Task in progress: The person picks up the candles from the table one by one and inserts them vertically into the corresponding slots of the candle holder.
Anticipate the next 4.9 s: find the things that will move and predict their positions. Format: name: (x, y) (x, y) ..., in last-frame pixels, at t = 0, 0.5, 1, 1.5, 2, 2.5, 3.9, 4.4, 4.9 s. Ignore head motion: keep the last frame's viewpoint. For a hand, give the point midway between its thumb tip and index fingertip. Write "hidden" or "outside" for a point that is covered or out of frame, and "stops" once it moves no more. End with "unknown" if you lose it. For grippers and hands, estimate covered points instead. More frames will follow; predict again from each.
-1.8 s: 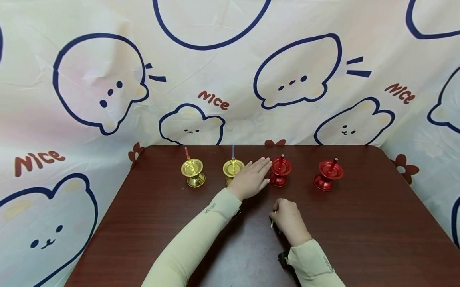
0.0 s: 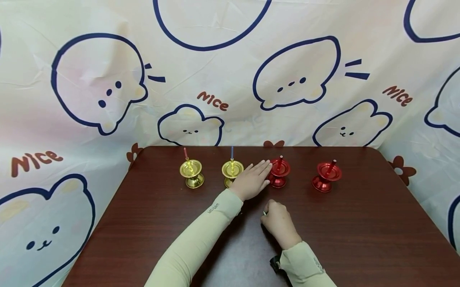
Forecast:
green candle: (265, 214) (266, 212) (271, 213) (272, 210) (274, 207) (276, 204) (283, 193) (285, 185) (286, 176)
right hand: (262, 217) (262, 214) (266, 209) (267, 205) (269, 201) (271, 198) (278, 185) (280, 177) (281, 170)

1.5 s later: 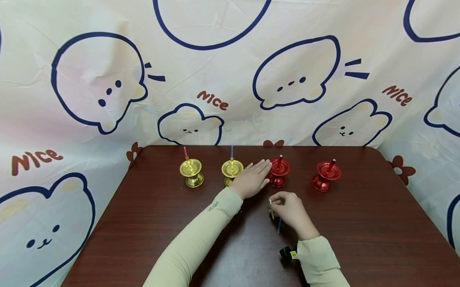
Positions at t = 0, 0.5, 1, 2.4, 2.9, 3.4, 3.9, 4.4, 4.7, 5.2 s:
green candle: (272, 209) (274, 206) (276, 204) (283, 192) (285, 184) (285, 176) (285, 169) (286, 166) (287, 163) (288, 157)
right hand: (266, 204) (268, 200) (271, 197) (278, 185) (280, 177) (281, 169) (282, 163) (283, 160) (284, 157) (284, 152)

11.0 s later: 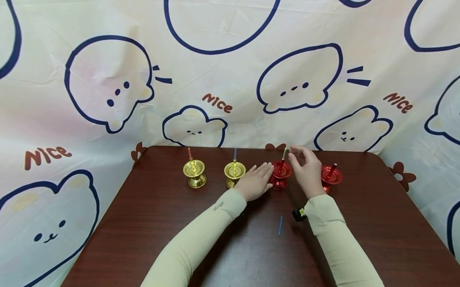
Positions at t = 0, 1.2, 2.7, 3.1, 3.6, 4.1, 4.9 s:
left hand: (269, 176) (271, 175) (276, 196) (271, 203) (274, 214) (277, 222) (276, 220)
right hand: (285, 151) (291, 182) (318, 191) (329, 187) (334, 182) stops

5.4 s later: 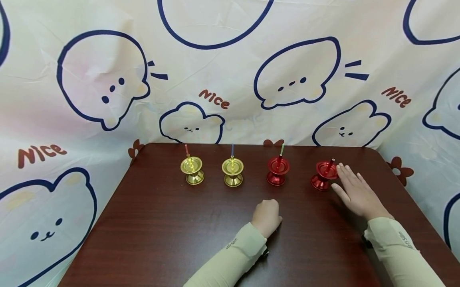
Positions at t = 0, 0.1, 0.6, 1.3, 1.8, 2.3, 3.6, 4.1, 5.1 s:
blue candle: hidden hidden (279, 213) (279, 211) (282, 206) (291, 193) (312, 168) (317, 163) (328, 154)
left hand: (273, 218) (273, 217) (271, 217) (279, 207) (280, 200) (289, 188) (309, 162) (313, 157) (324, 150)

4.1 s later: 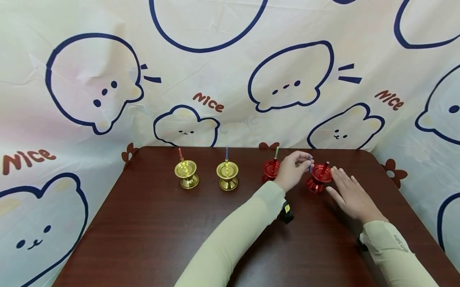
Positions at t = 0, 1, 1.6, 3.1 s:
blue candle: (311, 166) (322, 157) (326, 157) hidden
left hand: (307, 160) (319, 153) (323, 153) unknown

